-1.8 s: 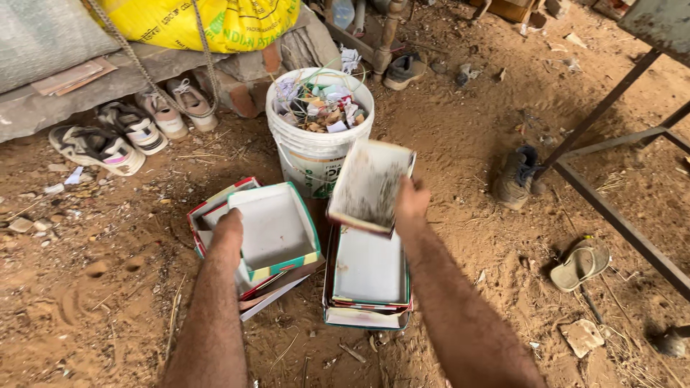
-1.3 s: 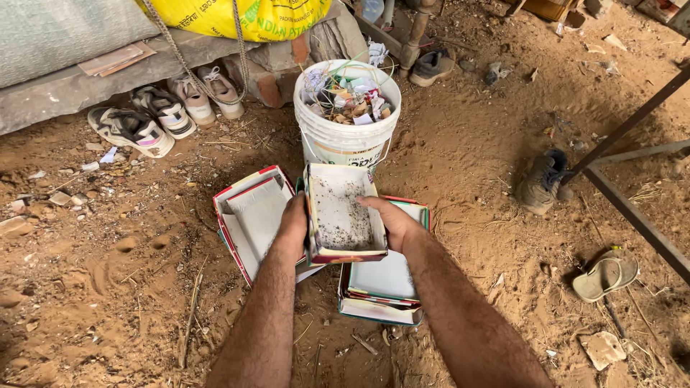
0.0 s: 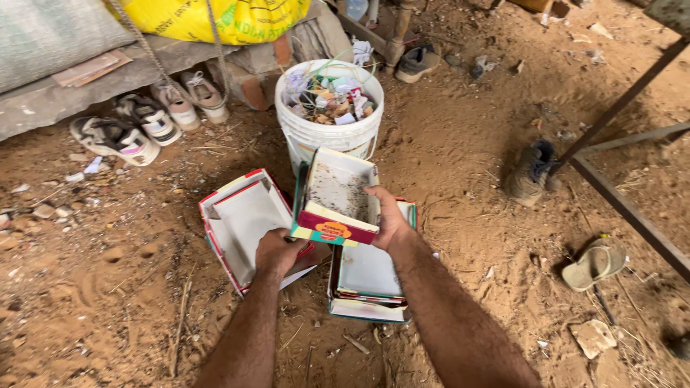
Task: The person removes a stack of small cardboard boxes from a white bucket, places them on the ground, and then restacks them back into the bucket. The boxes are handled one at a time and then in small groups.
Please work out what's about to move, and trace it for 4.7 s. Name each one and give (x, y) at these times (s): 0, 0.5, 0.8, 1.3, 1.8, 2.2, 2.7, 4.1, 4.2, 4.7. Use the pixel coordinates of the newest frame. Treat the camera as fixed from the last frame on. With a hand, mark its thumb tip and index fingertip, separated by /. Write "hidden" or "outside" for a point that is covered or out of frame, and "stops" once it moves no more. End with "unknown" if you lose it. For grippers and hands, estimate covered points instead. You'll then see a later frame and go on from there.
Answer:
mold-speckled white box with maroon sides: (341, 195) (331, 193) (332, 193) (263, 202) (245, 233) (252, 234) (250, 233) (239, 222) (241, 223) (255, 218)
white box with teal and yellow sides: (327, 208) (318, 207) (319, 206) hidden hidden hidden hidden (250, 234) (251, 236) (259, 228)
left hand: (310, 240)/(295, 235) (278, 270)/(273, 269) (276, 265)/(276, 262) (224, 258)/(219, 262) (218, 250)/(219, 256) (213, 248)/(220, 258) (237, 257)/(218, 254) (219, 242)/(209, 241) (223, 246)/(204, 238) (236, 235)/(225, 237)
right hand: (367, 188)/(348, 195) (359, 187)/(338, 192) (358, 184)/(338, 191) (281, 191)/(283, 190) (270, 234)/(283, 209) (274, 228)/(298, 203) (299, 228)/(304, 217) (296, 230)/(300, 230) (295, 230)/(299, 230) (294, 236)/(307, 227)

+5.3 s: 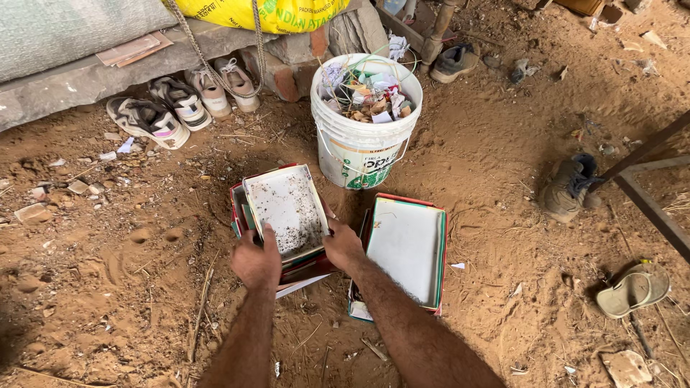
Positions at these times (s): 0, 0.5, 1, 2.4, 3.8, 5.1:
left hand: (266, 226)/(260, 234) (266, 227)/(254, 224) (265, 230)/(260, 235) (245, 206)/(220, 192) (269, 246)/(242, 245) (367, 256)/(360, 255)
right hand: (327, 239)/(328, 221) (328, 243)/(331, 216) (321, 222)/(326, 218) (317, 222)/(323, 209) (317, 237)/(323, 236) (415, 262)/(437, 254)

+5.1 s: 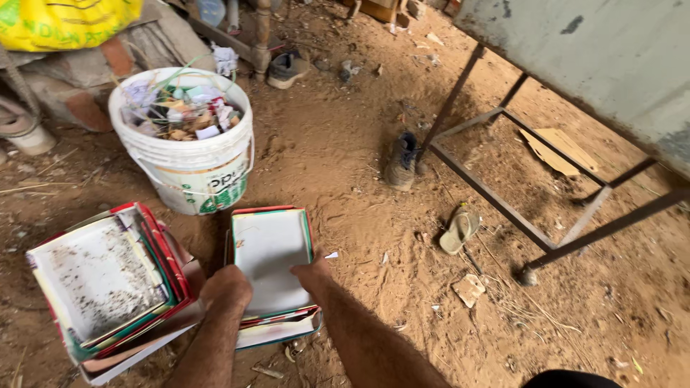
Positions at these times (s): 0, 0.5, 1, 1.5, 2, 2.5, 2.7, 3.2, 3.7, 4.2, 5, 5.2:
shallow white box lid with teal rim: (273, 261) (274, 251) (296, 230) (313, 235) (311, 229) (300, 229) (302, 227) (350, 200) (311, 230) (291, 226) (287, 233) (292, 232)
brown-lined box lid with red rim: hidden hidden (262, 271) (269, 271) (273, 261) (280, 264) (271, 255) (258, 225) (285, 221) (289, 215) (285, 222) (290, 222)
left hand: (238, 282)/(232, 283) (249, 272)/(237, 274) (252, 283)/(237, 277) (243, 294)/(235, 289) (237, 281)/(226, 271) (250, 288)/(240, 288) (242, 262)/(234, 262) (217, 247)/(219, 244) (244, 243)/(245, 243) (251, 234)/(254, 227) (255, 241)/(255, 235) (258, 242)/(259, 237)
right hand: (290, 269)/(310, 253) (313, 257)/(313, 245) (332, 244)/(331, 240) (353, 237)/(353, 226) (349, 236)/(354, 224) (340, 235)/(346, 223) (343, 234)/(346, 224) (379, 226)/(385, 217) (339, 238)/(334, 231) (333, 233)/(323, 225) (323, 237)/(328, 231) (325, 241)/(327, 236)

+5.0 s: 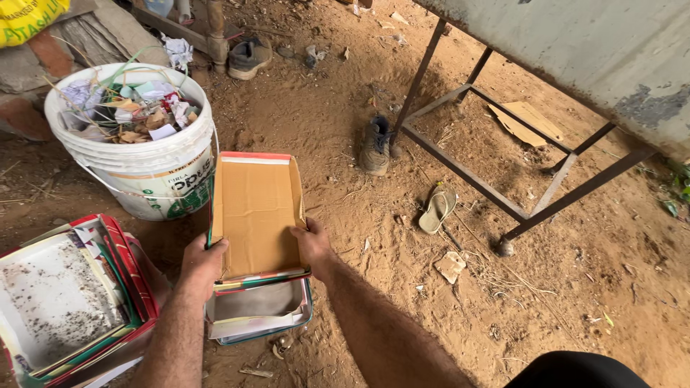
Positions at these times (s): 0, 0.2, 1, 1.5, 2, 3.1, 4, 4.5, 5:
shallow white box lid with teal rim: (260, 228) (265, 227) (296, 205) (294, 204) (288, 199) (277, 194) (276, 207) (280, 185) (338, 161)
brown-lined box lid with red rim: (258, 218) (263, 217) (300, 194) (298, 193) (291, 189) (280, 184) (277, 198) (281, 175) (343, 152)
pale box with stained gray lining: (257, 296) (257, 296) (257, 275) (249, 254) (235, 238) (239, 227) (240, 226) (242, 208) (242, 206)
left hand: (227, 240)/(227, 234) (230, 241)/(232, 235) (214, 292)/(212, 289) (211, 257)/(205, 257) (194, 246)/(191, 246) (193, 234)/(191, 233) (196, 234)/(193, 233) (198, 217)/(191, 211) (186, 218)/(181, 210)
right hand: (298, 230)/(303, 223) (300, 233)/(302, 228) (328, 218)/(334, 212) (327, 216)/(331, 211) (323, 213)/(328, 207) (314, 204)/(317, 202) (316, 212)/(315, 209) (323, 197)/(321, 196) (365, 183)/(371, 182)

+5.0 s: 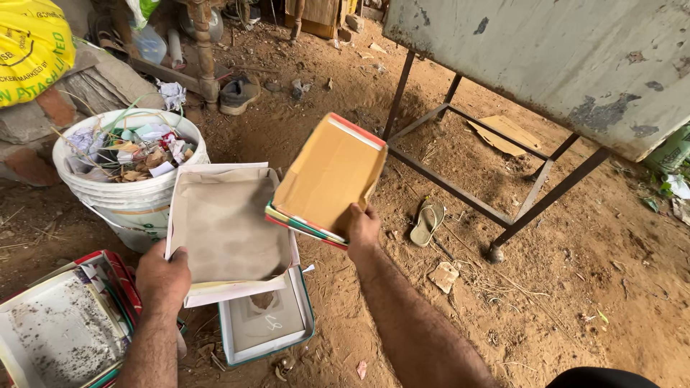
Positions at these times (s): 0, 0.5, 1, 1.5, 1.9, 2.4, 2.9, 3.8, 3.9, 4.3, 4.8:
shallow white box lid with teal rim: (326, 185) (348, 193) hidden hidden hidden hidden hidden hidden hidden hidden hidden
brown-lined box lid with red rim: (330, 177) (351, 186) (309, 232) (267, 277) (262, 282) (255, 288) (250, 283) (252, 279) stops
pale box with stained gray lining: (230, 233) (227, 240) (266, 255) (268, 285) (260, 291) (258, 297) (252, 294) (253, 285) (252, 286) stops
left hand: (183, 250)/(178, 242) (178, 257)/(175, 251) (226, 282)/(224, 262) (231, 304)/(230, 288) (229, 294)/(209, 297) (226, 298)/(210, 309) (214, 300)/(209, 308) (221, 311)/(219, 312) (220, 310)/(214, 308) (217, 309)/(210, 300) (179, 282)/(182, 282)
right hand: (352, 205)/(358, 203) (372, 212)/(377, 209) (304, 252)/(295, 257) (300, 260)/(297, 276) (291, 285)/(296, 286) (296, 292)/(295, 285) (287, 306)/(293, 285) (296, 283)/(297, 280) (296, 285)/(295, 281) (285, 287)/(289, 280) (291, 260)/(300, 260)

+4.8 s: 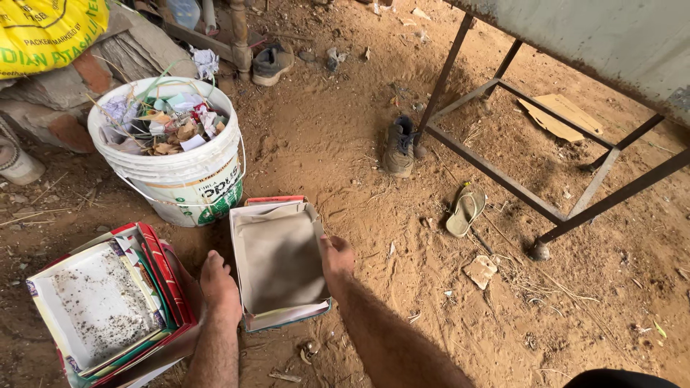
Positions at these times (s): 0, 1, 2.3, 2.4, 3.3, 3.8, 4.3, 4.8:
shallow white box lid with teal rim: hidden hidden hidden hidden (269, 269) (278, 264) (273, 254) (259, 226)
brown-lined box lid with red rim: (278, 253) (287, 250) hidden hidden hidden (326, 226) (325, 222) (354, 220)
pale box with stained gray lining: (279, 264) (289, 257) (287, 251) (286, 249) (297, 247) (320, 224) (319, 221) (349, 219)
left hand: (213, 253)/(214, 252) (239, 268)/(242, 269) (245, 276)/(247, 268) (249, 276)/(248, 269) (250, 277)/(245, 268) (247, 303)/(243, 298) (238, 273)/(234, 280) (221, 263)/(220, 267)
right hand: (324, 238)/(332, 238) (328, 262)/(332, 259) (318, 258)/(323, 254) (314, 260)/(323, 258) (324, 264)/(337, 255) (345, 250)/(357, 237) (345, 247)/(356, 237) (380, 240)/(383, 239)

